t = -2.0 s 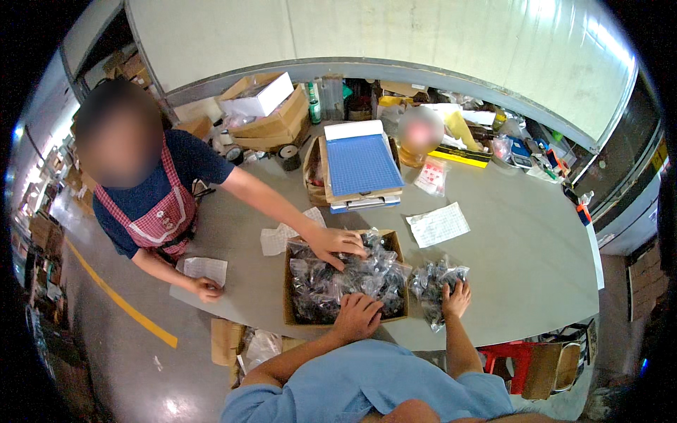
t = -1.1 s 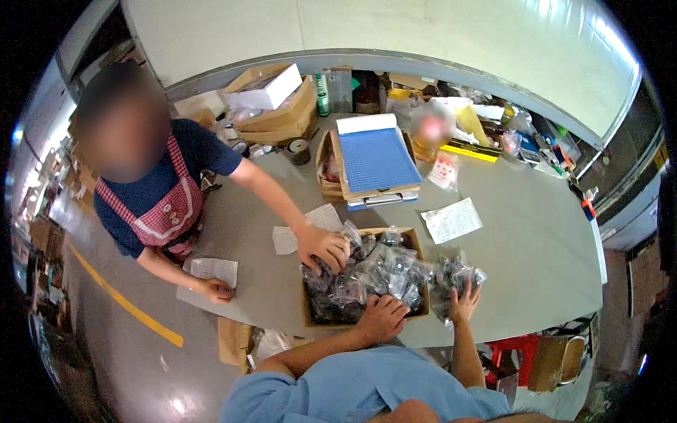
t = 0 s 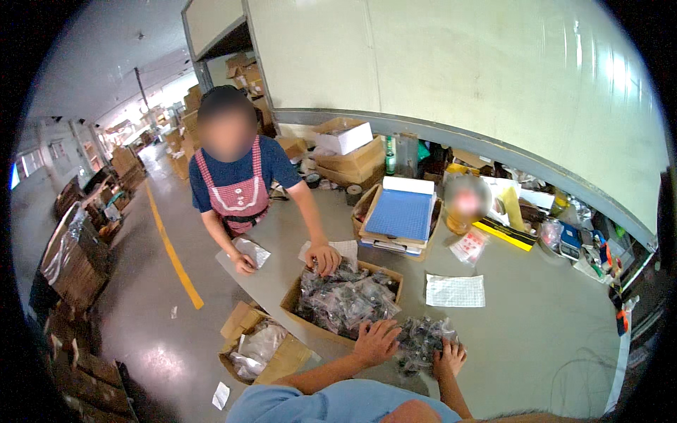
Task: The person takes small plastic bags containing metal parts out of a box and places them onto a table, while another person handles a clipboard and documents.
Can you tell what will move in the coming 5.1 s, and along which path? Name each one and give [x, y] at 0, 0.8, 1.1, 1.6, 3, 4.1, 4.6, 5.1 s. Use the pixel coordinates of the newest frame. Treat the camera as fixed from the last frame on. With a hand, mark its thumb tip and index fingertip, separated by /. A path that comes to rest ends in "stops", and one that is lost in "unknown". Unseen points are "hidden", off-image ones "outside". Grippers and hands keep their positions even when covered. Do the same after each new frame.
bunch of small plastic bags of metal parts: [425, 341] [425, 341] [425, 341] [425, 341] [494, 330] [491, 325] stops
small plastic bag of metal parts: hidden [461, 368] [478, 370] [455, 362] hidden hidden hidden hidden
small bunch of bagged metal parts: hidden hidden hidden hidden [415, 339] [404, 331] [474, 321] [452, 327]
left hand: [395, 342]/[398, 329] [393, 340]/[396, 330] [393, 340]/[396, 330] [391, 341]/[394, 330] [393, 340]/[395, 331] [393, 340]/[395, 330] [351, 319]/[347, 294] [345, 316]/[341, 294]
right hand: [436, 352]/[446, 339] [475, 364]/[474, 361] [498, 362]/[486, 353] [472, 362]/[480, 357] [478, 335]/[484, 327] [402, 356]/[403, 338] [444, 320]/[451, 307] [367, 319]/[373, 303]

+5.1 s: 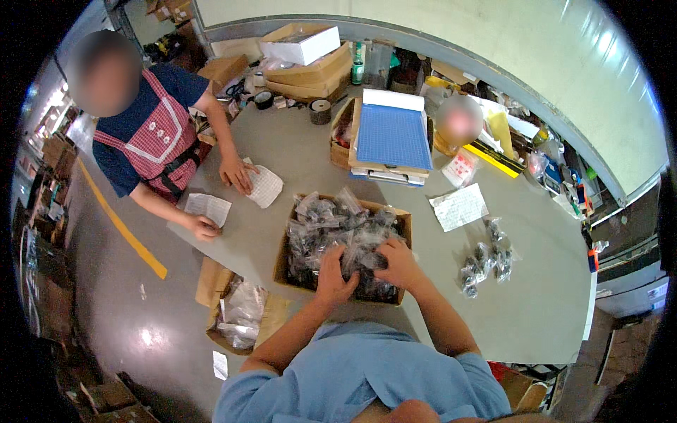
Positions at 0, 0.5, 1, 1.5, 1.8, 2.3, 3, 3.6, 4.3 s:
small plastic bag of metal parts: [370, 257] [476, 254] [465, 258] hidden hidden hidden hidden hidden hidden
small plastic bag of metal parts: hidden hidden hidden hidden [383, 272] [461, 259] hidden hidden hidden
small plastic bag of metal parts: hidden hidden hidden hidden hidden hidden hidden [369, 249] [459, 271]
left hand: [352, 273]/[342, 248] [355, 274]/[353, 261] [328, 274]/[328, 266] [331, 272]/[333, 263] [344, 275]/[343, 266] [346, 259]/[343, 237] [383, 278]/[383, 266] [340, 270]/[336, 262] [367, 284]/[366, 263]
right hand: [376, 270]/[378, 250] [464, 256]/[472, 247] [373, 268]/[378, 256] [433, 253]/[444, 241] [386, 280]/[388, 273] [455, 260]/[459, 252] [405, 285]/[403, 278] [371, 257]/[374, 238] [459, 269]/[462, 255]

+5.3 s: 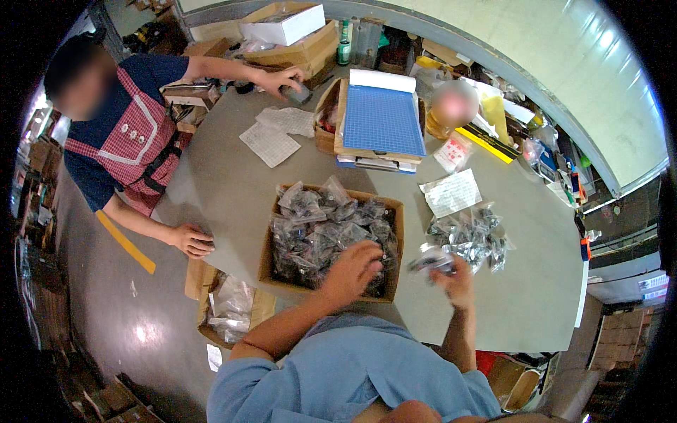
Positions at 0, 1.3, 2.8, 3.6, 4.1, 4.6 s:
small plastic bag of metal parts: hidden hidden [382, 220] [484, 223] hidden hidden
small plastic bag of metal parts: hidden hidden hidden hidden [366, 233] [450, 256]
left hand: [377, 270]/[376, 254] [336, 215]/[341, 202] [366, 221]/[373, 209] [323, 230]/[322, 225] [310, 239]/[307, 236] [351, 233]/[347, 217]
right hand: [430, 274]/[435, 259] [457, 248]/[461, 240] [381, 242]/[392, 213] [455, 238]/[472, 223] [372, 238]/[373, 233] [460, 247]/[454, 240]

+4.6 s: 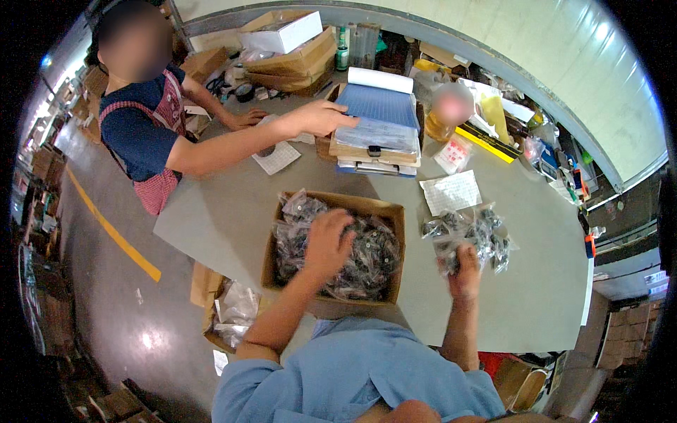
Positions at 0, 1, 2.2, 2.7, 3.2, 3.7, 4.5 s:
small plastic bag of metal parts: hidden hidden [333, 229] [460, 265] hidden hidden hidden
small plastic bag of metal parts: hidden hidden hidden hidden [368, 232] [395, 233] hidden
left hand: [352, 237]/[348, 221] [364, 250]/[367, 243] [328, 241]/[329, 244] [365, 274]/[365, 251] [348, 267]/[347, 261] [353, 268]/[351, 262] [360, 260]/[357, 257]
right hand: [461, 249]/[455, 241] [409, 259]/[394, 254] [391, 259]/[393, 255] [459, 250]/[458, 248] [378, 242]/[375, 234] [407, 238]/[414, 240] [388, 243]/[387, 241]

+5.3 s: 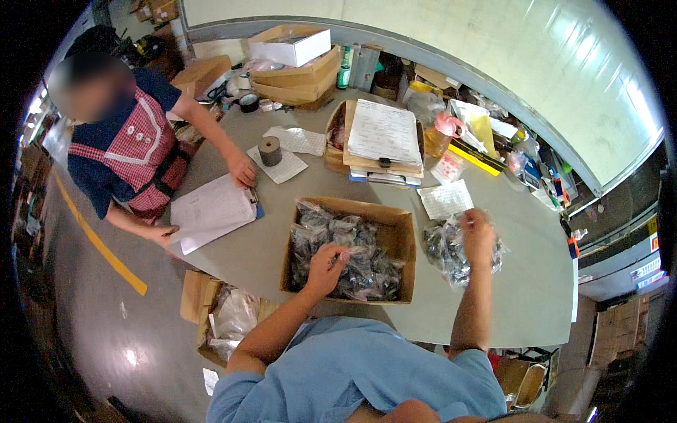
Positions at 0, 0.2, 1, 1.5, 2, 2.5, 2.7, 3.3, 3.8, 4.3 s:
small plastic bag of metal parts: hidden [379, 279] [471, 242] hidden hidden hidden hidden hidden hidden hidden
small plastic bag of metal parts: hidden hidden hidden [373, 274] [385, 262] hidden hidden hidden hidden hidden
small plastic bag of metal parts: hidden hidden hidden hidden hidden hidden [374, 282] [401, 270] hidden hidden
small plastic bag of metal parts: hidden hidden hidden hidden hidden hidden hidden hidden [375, 259] [384, 248]
left hand: [347, 254]/[346, 251] [338, 251]/[338, 252] [360, 279]/[365, 263] [355, 278]/[354, 265] [376, 274]/[373, 257] [357, 298]/[368, 291] [359, 289]/[365, 282] [371, 265]/[372, 254] [356, 274]/[362, 265] [333, 242]/[328, 243]
right hand: [463, 218]/[466, 214] [386, 283]/[385, 274] [478, 236]/[481, 237] [397, 266]/[401, 267] [397, 269]/[399, 266] [399, 283]/[395, 280] [389, 284]/[386, 284] [412, 274]/[415, 270] [378, 257]/[382, 247] [386, 254]/[386, 249]

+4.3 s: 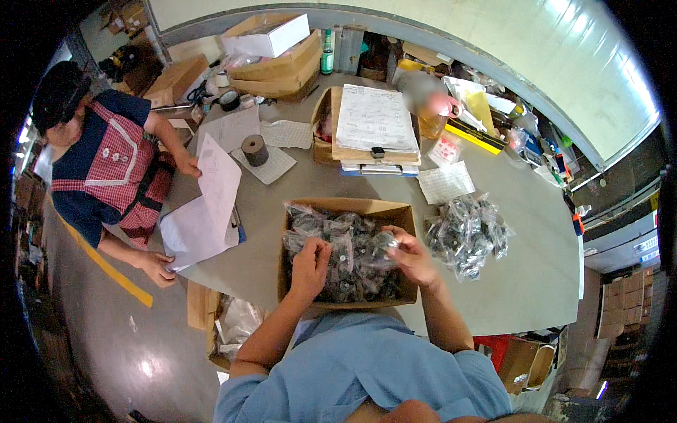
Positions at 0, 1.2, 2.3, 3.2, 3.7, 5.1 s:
small plastic bag of metal parts: [383, 247] [467, 182] stops
left hand: [327, 247]/[323, 248] [319, 252]/[322, 252] [347, 266]/[342, 257] [347, 286]/[354, 281] [332, 257]/[332, 254] [313, 241]/[307, 225]
right hand: [386, 253]/[385, 247] [366, 277]/[370, 270] [378, 294]/[381, 290] [387, 267]/[386, 250] [378, 278]/[377, 265] [343, 249]/[341, 236]

